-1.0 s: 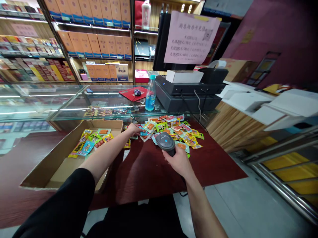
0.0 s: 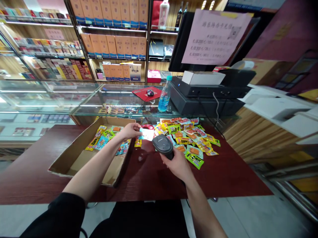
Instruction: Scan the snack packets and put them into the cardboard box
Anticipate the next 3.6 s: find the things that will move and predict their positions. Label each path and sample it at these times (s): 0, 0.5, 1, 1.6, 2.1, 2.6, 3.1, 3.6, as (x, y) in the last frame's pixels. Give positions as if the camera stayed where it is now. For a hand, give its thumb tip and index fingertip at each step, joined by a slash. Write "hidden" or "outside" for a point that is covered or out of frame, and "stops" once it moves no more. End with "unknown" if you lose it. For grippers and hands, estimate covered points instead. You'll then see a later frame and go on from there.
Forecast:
gray handheld barcode scanner: (163, 145) (163, 146) (164, 144) (178, 145) (178, 148) (176, 148) stops
blue snack packet: (146, 134) (143, 131) (100, 143) stops
lime green snack packet: hidden hidden hidden (161, 146) (161, 146) (160, 143) (159, 136) (160, 135)
left hand: (146, 136)/(142, 130) (143, 130)/(138, 127) (106, 124)/(102, 123) (157, 138)/(155, 135) (161, 155)/(162, 143) (157, 146)/(159, 144) (159, 138)/(157, 133) (159, 133)/(157, 131)
right hand: (162, 154)/(162, 150) (161, 154)/(162, 150) (162, 152)/(163, 150) (176, 154)/(177, 153) (176, 155)/(178, 154) (174, 155)/(176, 154) (173, 157)/(173, 154) (172, 157)/(173, 155)

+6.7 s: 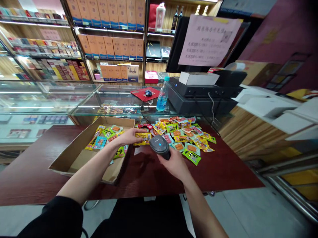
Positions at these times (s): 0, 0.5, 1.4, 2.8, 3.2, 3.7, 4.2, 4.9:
gray handheld barcode scanner: (160, 146) (159, 147) (154, 145) (189, 151) (168, 146) (160, 147) (161, 148) (158, 145)
yellow snack packet: (143, 138) (143, 136) (106, 134) hidden hidden hidden hidden hidden
blue snack packet with red sausages: (168, 139) (168, 139) (168, 139) (170, 142) (147, 134) (144, 135) (144, 136) (106, 141)
left hand: (145, 140)/(147, 134) (143, 138)/(142, 134) (110, 126)/(105, 123) (163, 142)/(165, 140) (150, 135)/(148, 132) (143, 137)/(142, 132) (142, 138)/(142, 133) (106, 124)/(102, 121)
right hand: (159, 155)/(159, 150) (159, 156)/(158, 152) (154, 153)/(153, 148) (187, 158)/(187, 156) (167, 154)/(168, 150) (160, 156)/(159, 150) (160, 156)/(160, 149) (157, 153)/(158, 150)

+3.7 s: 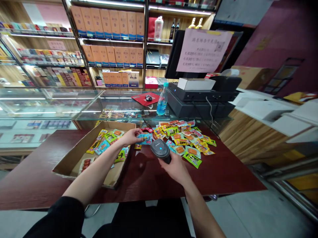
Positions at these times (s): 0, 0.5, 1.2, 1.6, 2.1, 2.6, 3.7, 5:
gray handheld barcode scanner: (160, 150) (161, 150) (159, 148) (167, 148) (183, 152) (176, 151) (159, 153) (164, 150)
blue snack packet with red sausages: (145, 138) (145, 139) (107, 145) (107, 145) (107, 145) (107, 145) hidden hidden
yellow and orange snack packet: hidden hidden (159, 132) (159, 132) (161, 132) (158, 136) (142, 142) hidden
left hand: (144, 141)/(143, 136) (143, 141)/(143, 136) (109, 128)/(105, 125) (148, 131)/(145, 129) (160, 134)/(159, 128) (157, 138)/(154, 134) (142, 143)/(138, 139) (141, 130)/(138, 130)
right hand: (161, 159)/(160, 153) (161, 158)/(161, 152) (158, 155)/(159, 152) (167, 156)/(167, 154) (182, 160)/(182, 156) (175, 159)/(175, 156) (160, 162)/(158, 157) (165, 158)/(164, 154)

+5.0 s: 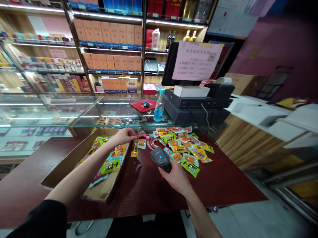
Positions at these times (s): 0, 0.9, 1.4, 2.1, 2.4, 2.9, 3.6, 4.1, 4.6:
gray handheld barcode scanner: (160, 159) (170, 156) (160, 160) (160, 166) (160, 166) (156, 165) (157, 162) (185, 167) (188, 168)
red sausage snack packet: (144, 137) (148, 136) (145, 135) (141, 150) (142, 150) (135, 143) (115, 148) (100, 151) (100, 151)
left hand: (137, 137)/(134, 138) (148, 137)/(152, 138) (143, 134)/(140, 133) (138, 152)/(135, 148) (137, 153)/(134, 149) (131, 145)/(128, 142) (130, 141)/(129, 139) (166, 151)/(165, 148) (168, 156)/(168, 151)
right hand: (161, 167)/(160, 162) (171, 164)/(170, 160) (161, 169)/(160, 163) (160, 176)/(159, 171) (160, 177)/(159, 170) (156, 175)/(155, 169) (158, 172)/(157, 165) (184, 176)/(184, 171) (187, 177)/(188, 174)

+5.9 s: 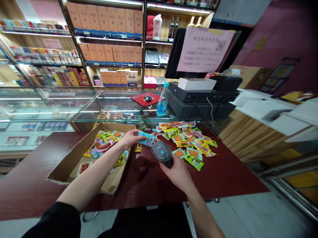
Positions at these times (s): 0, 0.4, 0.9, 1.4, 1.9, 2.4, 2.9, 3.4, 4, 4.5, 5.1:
gray handheld barcode scanner: (162, 153) (162, 152) (158, 152) (167, 152) (199, 160) (197, 159) (166, 153) (158, 153) (159, 154) (158, 153) (185, 157)
light blue snack packet: (147, 138) (147, 139) (122, 127) (120, 142) (117, 157) (117, 157) hidden hidden hidden hidden hidden
lime green snack packet: (179, 153) (179, 153) (179, 153) (179, 153) (179, 153) (177, 151) (148, 139) (144, 138) (143, 138) (109, 132) hidden
left hand: (148, 138)/(143, 136) (148, 138)/(142, 135) (124, 128)/(119, 126) (132, 132)/(127, 129) (181, 155)/(179, 149) (173, 155)/(171, 153) (149, 140)/(146, 137) (142, 139)/(139, 137) (142, 139)/(139, 138) (109, 131)/(107, 130) (169, 143)/(166, 141)
right hand: (162, 162)/(161, 157) (163, 162)/(161, 157) (159, 161)/(158, 156) (167, 162)/(167, 158) (197, 168)/(197, 166) (194, 167)/(195, 165) (167, 162)/(166, 158) (159, 163)/(157, 156) (160, 163)/(158, 157) (159, 162)/(156, 156) (186, 167)/(185, 161)

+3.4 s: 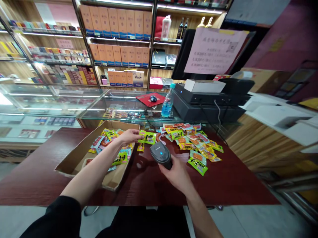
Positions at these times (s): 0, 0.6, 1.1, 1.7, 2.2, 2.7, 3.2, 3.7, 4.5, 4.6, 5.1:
gray handheld barcode scanner: (161, 154) (162, 154) (161, 154) (188, 160) (225, 176) (200, 164) (161, 157) (158, 156) (156, 155) (155, 154) (160, 154)
lime green snack packet: (147, 138) (147, 138) (114, 130) hidden hidden hidden hidden hidden hidden hidden hidden
lime green snack packet with black lettering: (198, 166) (198, 166) (198, 166) (198, 166) (198, 166) (177, 155) (145, 140) (144, 140) (138, 133) (130, 131) (121, 144)
left hand: (146, 138)/(143, 137) (145, 139)/(142, 137) (114, 129)/(112, 127) (173, 145)/(170, 143) (199, 167)/(197, 158) (178, 156)/(176, 153) (145, 140)/(142, 137) (143, 140)/(141, 138) (135, 134)/(133, 132) (127, 131)/(125, 129) (139, 135)/(137, 133)
right hand: (162, 164)/(160, 157) (162, 164)/(161, 158) (161, 162)/(159, 157) (189, 170)/(188, 164) (223, 185)/(222, 180) (199, 174)/(198, 167) (163, 166)/(160, 160) (159, 166)/(157, 160) (158, 165)/(155, 157) (156, 165)/(154, 158) (161, 163)/(159, 156)

